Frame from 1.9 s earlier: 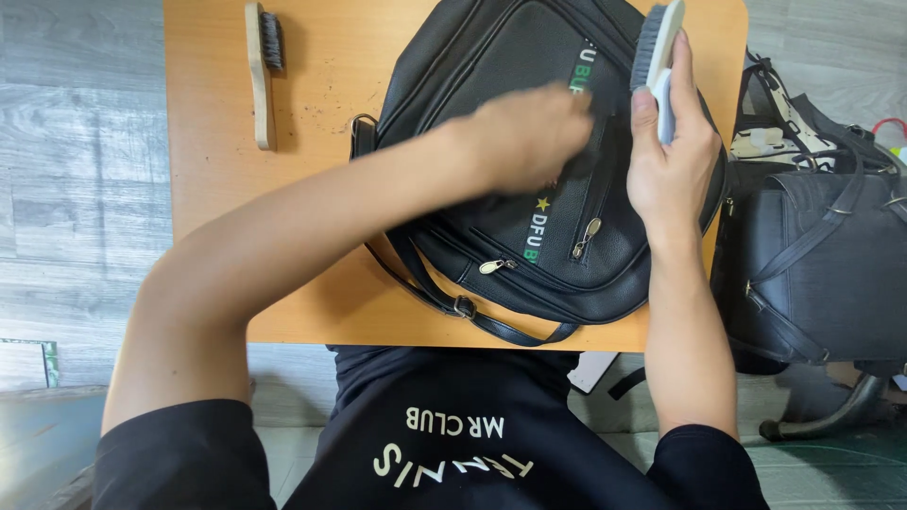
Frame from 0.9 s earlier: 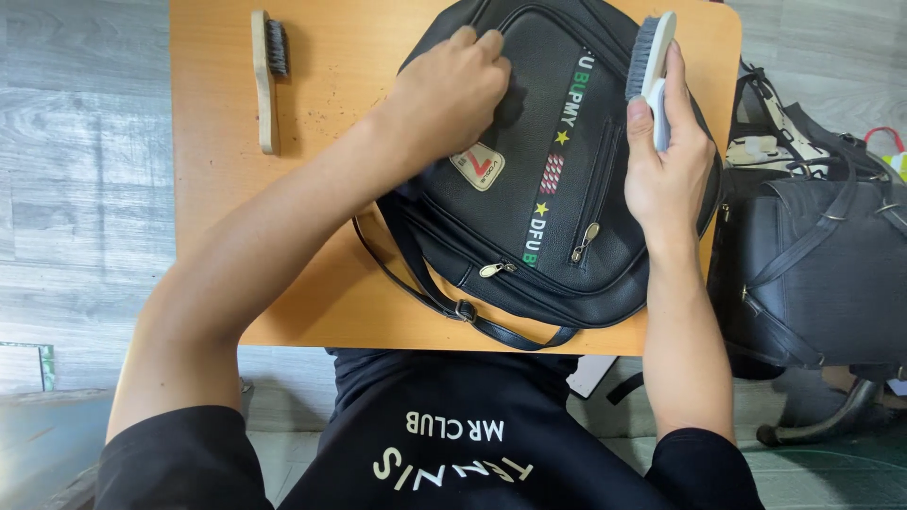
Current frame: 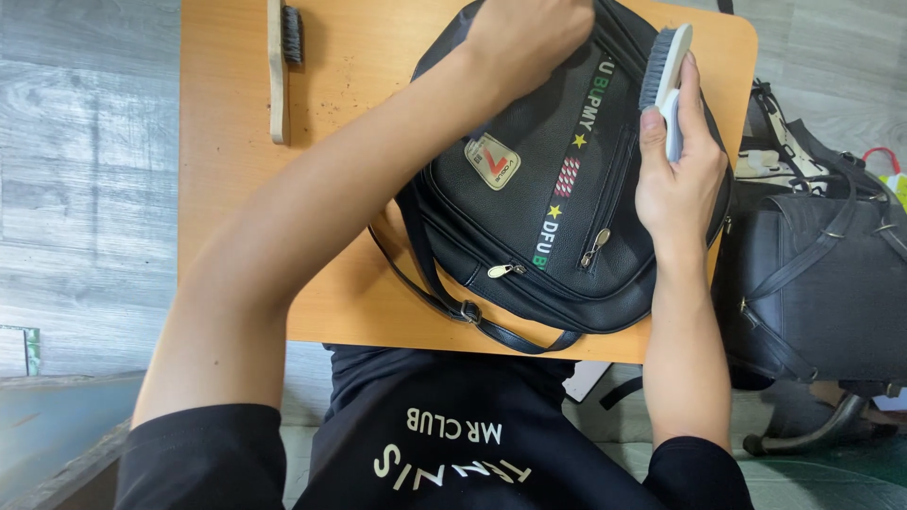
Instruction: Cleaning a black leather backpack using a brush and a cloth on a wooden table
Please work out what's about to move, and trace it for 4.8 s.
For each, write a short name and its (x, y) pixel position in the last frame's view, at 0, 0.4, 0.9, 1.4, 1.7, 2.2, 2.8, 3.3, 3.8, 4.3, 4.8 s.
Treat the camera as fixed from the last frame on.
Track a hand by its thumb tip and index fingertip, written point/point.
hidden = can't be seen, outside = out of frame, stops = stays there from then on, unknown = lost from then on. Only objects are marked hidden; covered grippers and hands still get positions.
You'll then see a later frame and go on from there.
black leather backpack: (567, 163) (563, 165) (564, 167) (543, 164) (495, 170) stops
white plastic brush: (667, 88) (665, 87) (666, 92) (753, 113) (669, 200) (565, 219) (525, 216) (487, 284) (524, 221) (549, 196) (584, 160)
dark blue-grey cloth: hidden hidden (557, 181) (518, 157) (470, 84) stops
left hand: (547, 29)/(561, 38) (534, 180)/(542, 182) (547, 178)/(549, 157) (498, 187)/(515, 139) (461, 114)/(463, 59) (455, 108)/(461, 61) (459, 106)/(460, 58) (461, 108)/(459, 59) (460, 113)/(461, 61) stops
right hand: (651, 109)/(688, 61) (649, 108)/(689, 59) (655, 111)/(694, 61) (735, 135)/(750, 102) (661, 215)/(682, 175) (567, 239)/(557, 200) (537, 238)/(520, 187) (505, 290)/(485, 253) (539, 244)/(518, 190) (555, 222)/(550, 162) (571, 200)/(579, 141)

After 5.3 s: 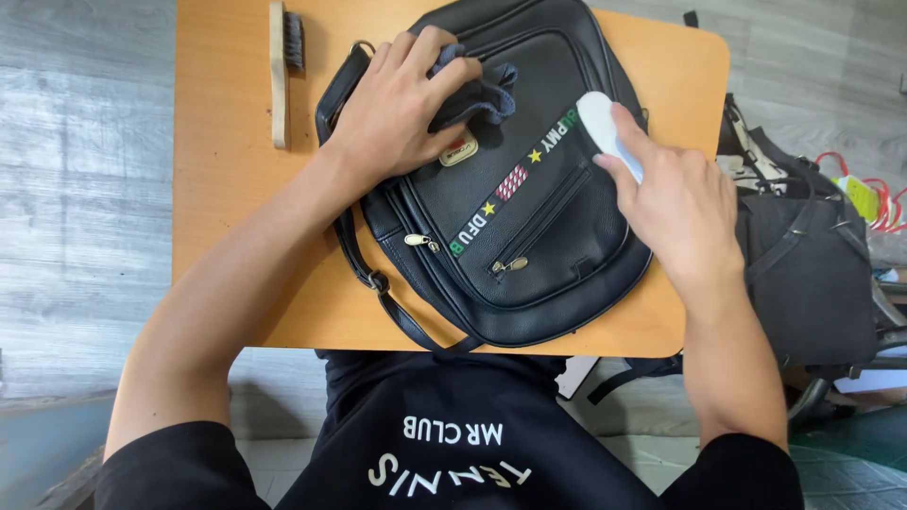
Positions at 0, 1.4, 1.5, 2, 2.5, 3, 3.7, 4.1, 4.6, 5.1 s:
white plastic brush: (609, 135) (511, 205) (485, 267) (516, 245) (590, 160) (613, 180) (502, 290) (565, 241) (572, 266) (538, 312)
right hand: (588, 186)/(600, 124) (516, 243)/(520, 174) (497, 283)/(484, 219) (526, 267)/(509, 210) (580, 203)/(581, 145) (594, 223)/(605, 163) (515, 320)/(500, 263) (569, 280)/(572, 218) (588, 304)/(570, 241) (561, 329)/(541, 269)

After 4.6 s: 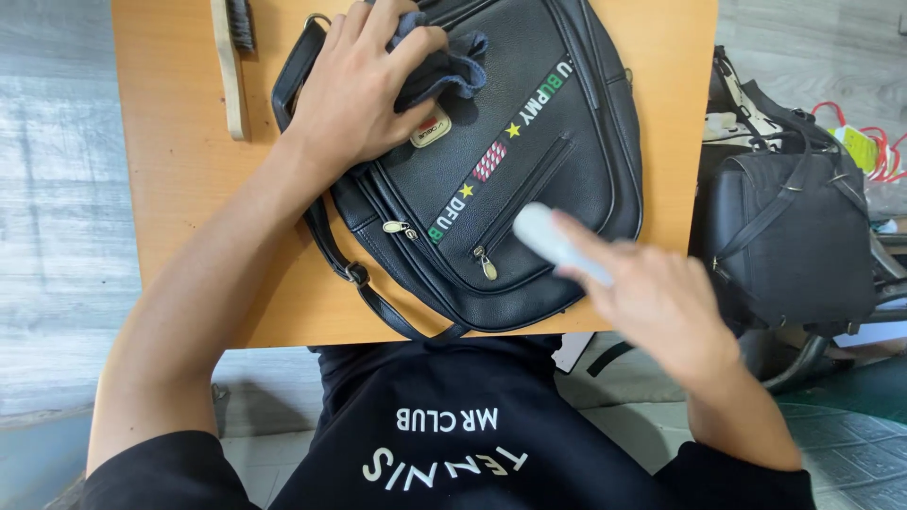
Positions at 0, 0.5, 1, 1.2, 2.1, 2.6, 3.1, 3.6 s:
white plastic brush: (557, 242) (524, 293) (616, 196) (601, 145) (501, 213) (529, 228) (608, 106) (669, 107)
dark blue-grey cloth: (446, 65) (443, 67) (446, 73) (447, 78) (443, 82) (462, 91) (565, 131) (522, 264)
left hand: (436, 96)/(437, 42) (433, 100)/(437, 40) (443, 104)/(444, 48) (452, 110)/(450, 53) (437, 109)/(441, 49) (459, 112)/(447, 82) (560, 117)/(551, 106) (524, 261)/(516, 247)
right hand: (575, 280)/(554, 216) (549, 308)/(525, 247) (612, 230)/(613, 171) (597, 176)/(605, 115) (513, 249)/(492, 186) (548, 252)/(526, 197) (603, 136)/(623, 79) (665, 115)/(683, 71)

